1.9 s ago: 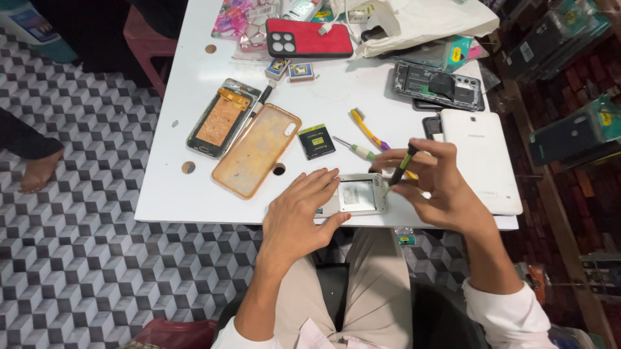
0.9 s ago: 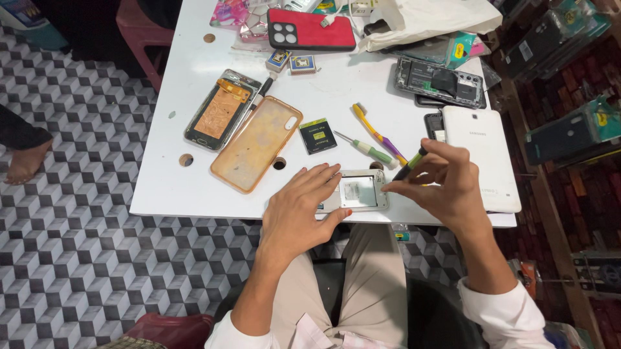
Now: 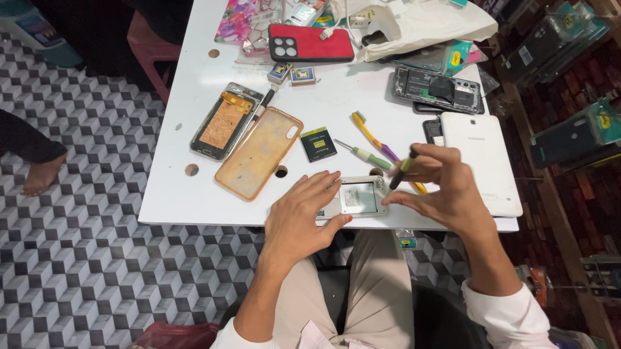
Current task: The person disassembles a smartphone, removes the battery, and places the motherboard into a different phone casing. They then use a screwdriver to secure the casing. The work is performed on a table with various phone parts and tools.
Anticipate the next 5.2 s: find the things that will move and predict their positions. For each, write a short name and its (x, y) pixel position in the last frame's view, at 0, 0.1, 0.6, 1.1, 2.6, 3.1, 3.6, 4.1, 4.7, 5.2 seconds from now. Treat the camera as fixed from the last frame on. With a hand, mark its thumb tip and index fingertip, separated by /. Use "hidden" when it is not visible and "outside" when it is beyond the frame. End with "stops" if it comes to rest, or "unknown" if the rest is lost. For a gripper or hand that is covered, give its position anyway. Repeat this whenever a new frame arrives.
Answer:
black and green screwdriver: (401, 172) (402, 173) (408, 172) (394, 176) (400, 180) (396, 183) (394, 174) (396, 177) (400, 189) (398, 188)
right hand: (390, 197)/(418, 151) (397, 191)/(418, 160) (399, 189)/(424, 155) (395, 196)/(408, 158) (401, 189)/(431, 155) (393, 192)/(415, 168) (399, 187)/(406, 146) (396, 190)/(409, 152) (390, 198)/(417, 176) (400, 196)/(415, 168)

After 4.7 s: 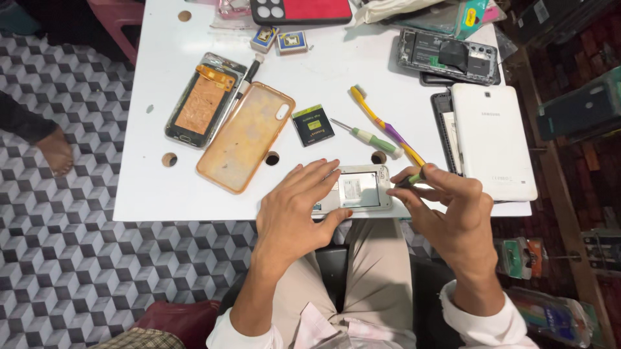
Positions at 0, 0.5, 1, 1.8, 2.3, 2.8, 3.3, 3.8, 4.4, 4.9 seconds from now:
black and green screwdriver: (409, 180) (405, 178) (409, 178) (401, 170) (399, 175) (424, 172) (312, 330) outside (259, 148) (254, 158)
white smartphone with open back: (351, 190) (351, 192) (352, 190) (349, 190) (348, 188) (349, 191) (346, 189) (348, 189) (358, 177) (362, 176)
left hand: (345, 212)/(337, 173) (348, 213)/(337, 173) (346, 213)/(338, 173) (345, 211)/(335, 173) (343, 210)/(333, 170) (347, 213)/(335, 173) (344, 210)/(333, 173) (345, 210)/(333, 172) (330, 209)/(323, 188) (331, 210)/(323, 199)
right hand: (396, 189)/(430, 167) (408, 186)/(427, 156) (402, 186)/(436, 165) (395, 186)/(416, 153) (388, 185)/(419, 161) (401, 185)/(455, 155) (343, 347)/outside outside/(370, 322) (264, 153)/(290, 157) (264, 162)/(288, 170)

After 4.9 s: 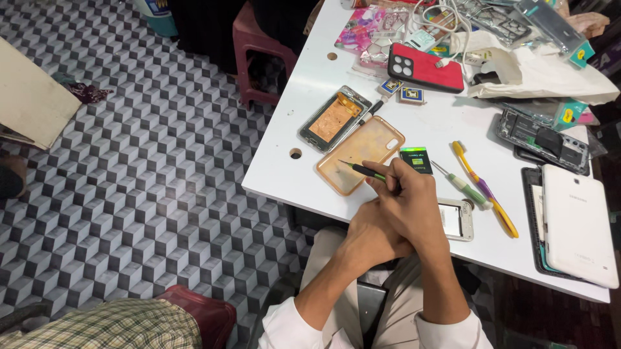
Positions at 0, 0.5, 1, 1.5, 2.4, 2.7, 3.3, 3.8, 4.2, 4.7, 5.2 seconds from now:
black and green screwdriver: (370, 173) (370, 170) (371, 169) (371, 171) (379, 169) (380, 169) (371, 166) (372, 167) (372, 166) (388, 169) (487, 226)
white smartphone with open back: (445, 218) (447, 218) (447, 218) (447, 219) (448, 219) (449, 218) (446, 218) (447, 219) (446, 219) (459, 221) (437, 223)
left hand: (407, 240)/(402, 228) (409, 238)/(402, 227) (408, 237)/(403, 225) (409, 237)/(403, 225) (409, 239)/(404, 222) (409, 236)/(404, 220) (408, 237)/(403, 222) (408, 238)/(404, 223) (407, 237)/(403, 222) (413, 238)/(415, 214) (433, 242)/(427, 197)
right hand: (375, 179)/(398, 190) (373, 176)/(394, 186) (376, 176)/(395, 187) (376, 177)/(395, 187) (385, 175)/(402, 188) (385, 173)/(403, 188) (375, 172)/(395, 182) (376, 171)/(396, 183) (378, 171)/(397, 183) (396, 175)/(420, 192) (501, 233)/(527, 259)

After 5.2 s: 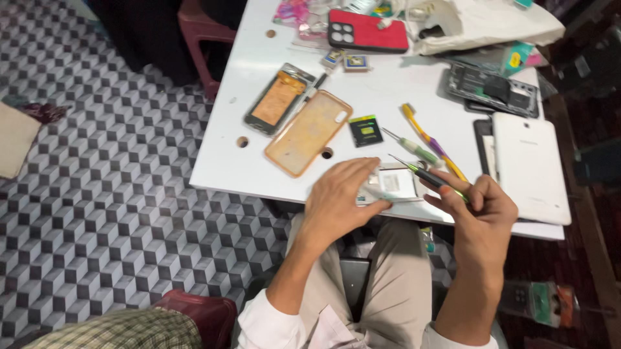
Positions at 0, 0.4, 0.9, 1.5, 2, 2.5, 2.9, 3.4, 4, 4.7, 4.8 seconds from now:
black and green screwdriver: (433, 179) (472, 214) (464, 205) (430, 226) (426, 219) (435, 221) (440, 170) (454, 160) (450, 180) (435, 172) (440, 169)
left hand: (386, 204)/(375, 160) (392, 205)/(382, 162) (390, 207)/(385, 165) (372, 209)/(380, 158) (378, 207)/(386, 184) (384, 208)/(385, 183) (384, 207)/(382, 177) stops
right hand: (446, 184)/(471, 205) (487, 219)/(508, 241) (478, 210)/(500, 231) (444, 229)/(469, 246) (439, 222)/(461, 239) (451, 220)/(464, 233) (456, 168)/(484, 147) (444, 158)/(459, 140) (470, 168)/(449, 179) (418, 179)/(484, 134) (424, 178)/(475, 135)

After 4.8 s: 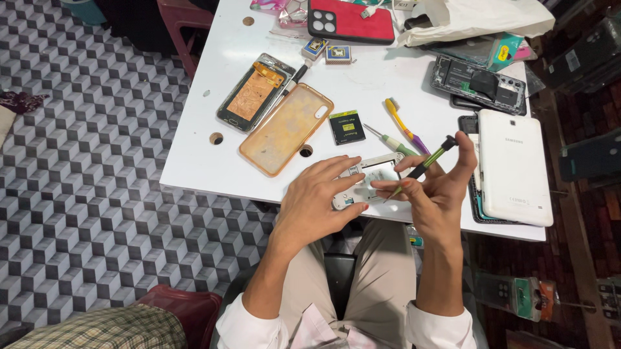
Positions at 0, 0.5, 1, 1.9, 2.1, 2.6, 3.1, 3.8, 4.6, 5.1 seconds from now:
black and green screwdriver: (420, 169) (418, 163) (410, 172) (405, 176) (405, 177) (402, 182) (387, 177) (383, 177) (374, 180) (384, 178)
right hand: (403, 178)/(456, 134) (416, 171)/(456, 128) (388, 189)/(445, 144) (382, 188)/(430, 158) (383, 187)/(430, 158) (381, 192)/(426, 166) (367, 189)/(410, 158) (373, 197)/(396, 157) (375, 196)/(387, 165) (382, 197)/(410, 165)

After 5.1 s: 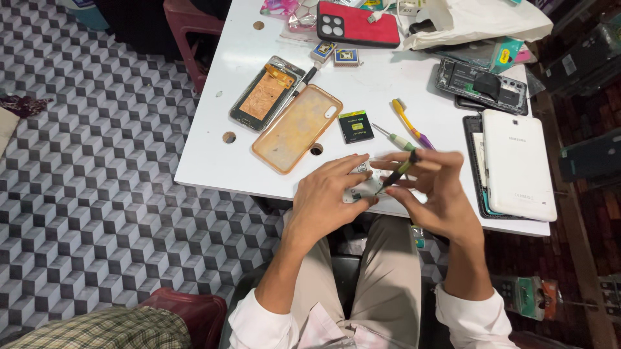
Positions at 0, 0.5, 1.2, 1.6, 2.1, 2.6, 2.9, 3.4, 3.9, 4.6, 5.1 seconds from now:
black and green screwdriver: (396, 174) (384, 183) (403, 176) (398, 172) (396, 161) (400, 166) (386, 174) (402, 173) (400, 176) (400, 175) (387, 173)
right hand: (393, 192)/(422, 159) (378, 193)/(393, 171) (388, 185)/(426, 160) (383, 181)/(422, 148) (383, 184)/(420, 141) (404, 182)/(425, 149) (395, 195)/(400, 159) (389, 189)/(426, 155) (393, 191)/(417, 159) (392, 188)/(420, 155) (399, 187)/(401, 158)

